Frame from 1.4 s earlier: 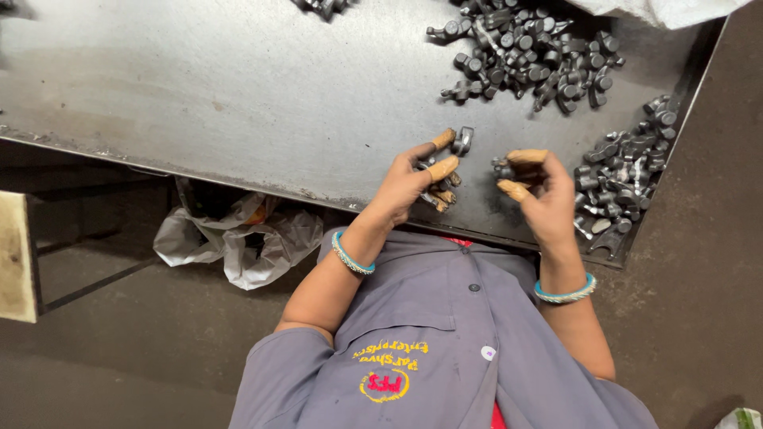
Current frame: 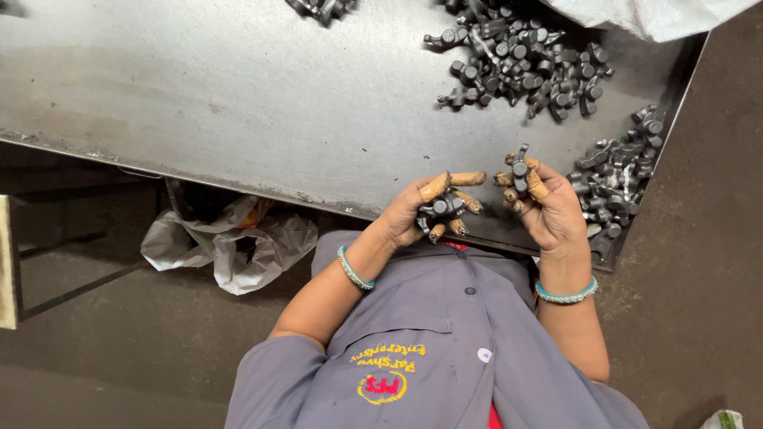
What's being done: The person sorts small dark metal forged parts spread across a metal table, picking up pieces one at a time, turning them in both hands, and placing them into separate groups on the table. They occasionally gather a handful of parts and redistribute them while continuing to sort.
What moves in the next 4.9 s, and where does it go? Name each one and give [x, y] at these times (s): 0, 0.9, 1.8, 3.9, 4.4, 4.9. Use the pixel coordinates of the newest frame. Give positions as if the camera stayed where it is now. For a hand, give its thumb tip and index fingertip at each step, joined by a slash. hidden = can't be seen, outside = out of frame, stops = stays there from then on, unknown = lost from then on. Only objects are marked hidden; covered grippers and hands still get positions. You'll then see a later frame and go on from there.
dark metal rocker arm: [520, 174] [457, 198] hidden hidden hidden hidden
dark metal rocker arm: [458, 99] [462, 130] [519, 174] hidden hidden hidden
dark metal rocker arm: hidden hidden [505, 152] [504, 179] [513, 176] [498, 183]
left hand: [443, 172]/[477, 179] [427, 182]/[473, 191] [435, 180]/[481, 180] outside [505, 86]/[503, 39] [466, 177]/[474, 143]
right hand: [529, 167]/[514, 157] [458, 148]/[458, 124] [528, 193]/[545, 176] [494, 200]/[493, 171] [504, 184]/[513, 170] [517, 188]/[521, 167]

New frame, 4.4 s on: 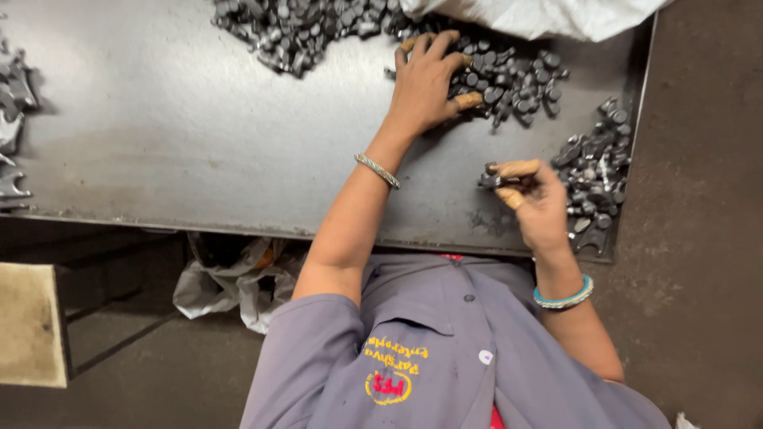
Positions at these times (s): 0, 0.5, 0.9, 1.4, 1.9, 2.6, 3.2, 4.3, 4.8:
dark metal rocker arm: [501, 181] [488, 190] [480, 198] hidden hidden hidden hidden hidden hidden
dark metal rocker arm: hidden [489, 150] [489, 150] [489, 152] [497, 185] [469, 184] hidden hidden hidden
dark metal rocker arm: hidden [467, 156] [467, 156] [467, 156] [467, 156] [467, 156] [492, 193] hidden hidden
handful of dark metal parts: hidden hidden hidden [438, 203] [404, 183] [455, 213] [422, 205] [435, 208] [422, 215]
left hand: [480, 98]/[469, 57] [456, 189]/[456, 156] [460, 192]/[463, 191] [454, 186]/[456, 183] [421, 179]/[407, 169] [448, 178]/[473, 192] [433, 188]/[440, 178] [422, 167]/[457, 179] [419, 183]/[435, 183]
right hand: [496, 190]/[502, 176] [510, 192]/[510, 171] [500, 188]/[494, 179] [480, 184]/[496, 149] [487, 192]/[501, 179] [493, 203]/[489, 190] [490, 211]/[500, 181] [468, 173]/[476, 153] [495, 180]/[510, 160]

